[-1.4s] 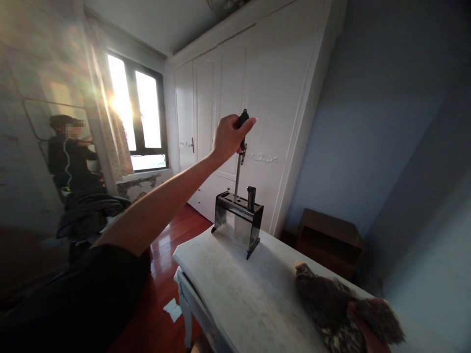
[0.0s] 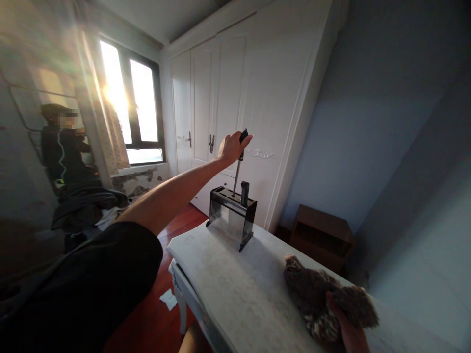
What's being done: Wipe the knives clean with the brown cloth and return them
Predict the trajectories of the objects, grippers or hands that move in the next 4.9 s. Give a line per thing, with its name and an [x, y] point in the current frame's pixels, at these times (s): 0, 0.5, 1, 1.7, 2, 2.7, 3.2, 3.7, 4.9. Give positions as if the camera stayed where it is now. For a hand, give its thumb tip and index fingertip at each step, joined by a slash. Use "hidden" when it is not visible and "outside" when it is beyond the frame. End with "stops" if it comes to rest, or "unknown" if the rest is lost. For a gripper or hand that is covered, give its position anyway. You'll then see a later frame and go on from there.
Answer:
black-handled honing steel: [239, 164] [236, 174] [234, 194] stops
brown patterned cloth: [324, 301] [325, 300] [324, 300] [323, 299] [322, 299] [322, 299] [322, 299] [328, 295] [305, 295]
left hand: [253, 136]/[244, 144] [248, 147]/[239, 156] [243, 168]/[235, 175] [239, 178]/[234, 186] [237, 189]/[234, 189] [227, 194]/[228, 189] [278, 267]/[280, 263] [315, 290]/[304, 261] [286, 265]/[280, 267]

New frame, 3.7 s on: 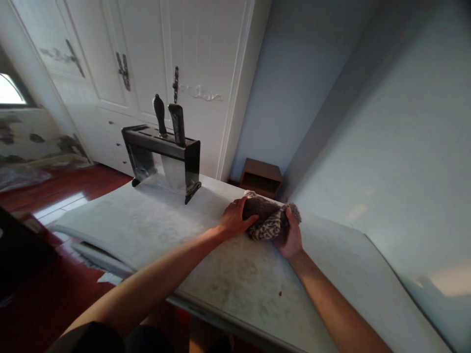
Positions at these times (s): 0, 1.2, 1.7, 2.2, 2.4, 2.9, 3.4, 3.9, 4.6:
brown patterned cloth: [268, 217] [247, 223] [238, 224] [266, 237] [269, 242] [276, 249] [303, 259] [391, 300] [412, 315]
left hand: [258, 217]/[249, 197] [233, 204]/[228, 207] [222, 202]/[224, 199] [246, 220]/[250, 214] [252, 224]/[255, 215] [257, 226]/[259, 214] [250, 218]/[248, 212] [250, 220]/[247, 216] [248, 218]/[246, 216]
right hand: [285, 207]/[270, 207] [274, 211]/[266, 210] [267, 216]/[266, 214] unknown

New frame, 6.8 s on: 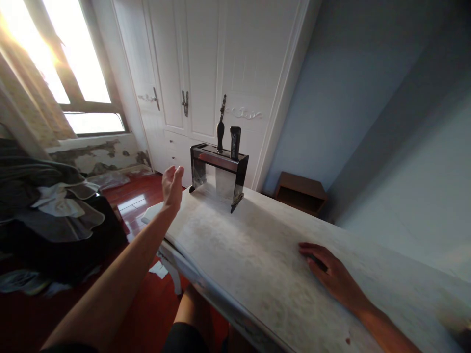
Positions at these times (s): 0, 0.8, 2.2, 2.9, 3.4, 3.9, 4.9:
black-handled honing steel: [220, 150] [220, 150] [220, 150] [225, 154] [246, 163] [308, 176] outside
black knife holder: [219, 175] [219, 175] hidden [222, 177] [241, 187] [300, 205] [447, 248]
left hand: [181, 167]/[176, 167] [199, 157]/[201, 164] unknown
right hand: [307, 258]/[299, 252] [307, 257]/[299, 252] [306, 255]/[301, 251] [241, 206]/[254, 187] [258, 208]/[268, 184] [325, 228]/[321, 203] outside

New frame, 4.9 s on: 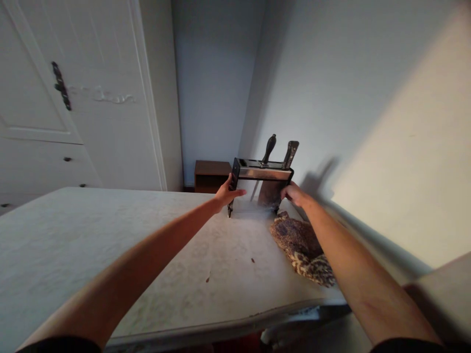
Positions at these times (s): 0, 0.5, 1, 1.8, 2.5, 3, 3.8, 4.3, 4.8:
black-handled honing steel: [264, 163] [282, 166] stops
black knife holder: [260, 187] [277, 188] stops
left hand: [246, 194]/[233, 174] [264, 193]/[251, 175] [230, 214]/[226, 200] [154, 214]/[156, 213] [155, 215]/[157, 215] [149, 214]/[152, 214] [149, 215]/[151, 214] [146, 215]/[148, 214] [138, 210]/[138, 209]
right hand: [280, 193]/[280, 189] [296, 195]/[301, 195] unknown

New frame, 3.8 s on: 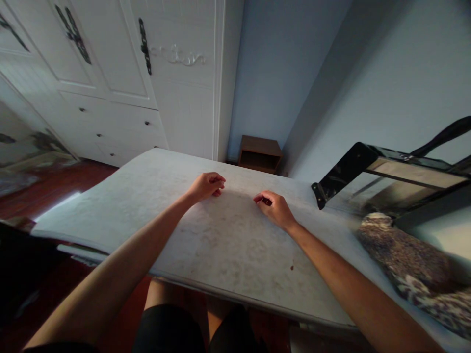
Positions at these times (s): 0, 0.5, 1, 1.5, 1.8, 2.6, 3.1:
black knife holder: [386, 183] [386, 183] [386, 183] [386, 183] [386, 183] [376, 181] [383, 180]
left hand: [223, 184]/[225, 183] [221, 183]/[223, 183] [215, 177]/[214, 176] [213, 184]/[212, 183] [235, 196]/[236, 191] [321, 214]/[310, 178] [341, 191]/[332, 173]
right hand: [259, 202]/[254, 203] [259, 203]/[254, 203] [265, 198]/[259, 194] [299, 197]/[296, 189] [396, 201]/[398, 192] [456, 191]/[430, 189] [469, 186]/[417, 174]

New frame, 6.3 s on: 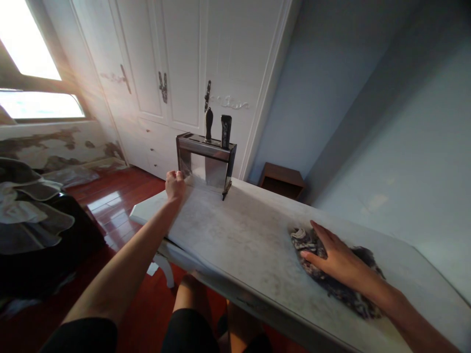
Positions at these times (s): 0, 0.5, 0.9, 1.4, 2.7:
brown patterned cloth: [337, 268] [289, 230] [253, 222] [239, 218] [239, 218]
left hand: [179, 173]/[178, 172] [187, 187]/[183, 178] stops
right hand: [304, 248]/[308, 221] [259, 216]/[263, 204] [236, 198]/[242, 189] [229, 189]/[240, 176] [222, 191]/[229, 185]

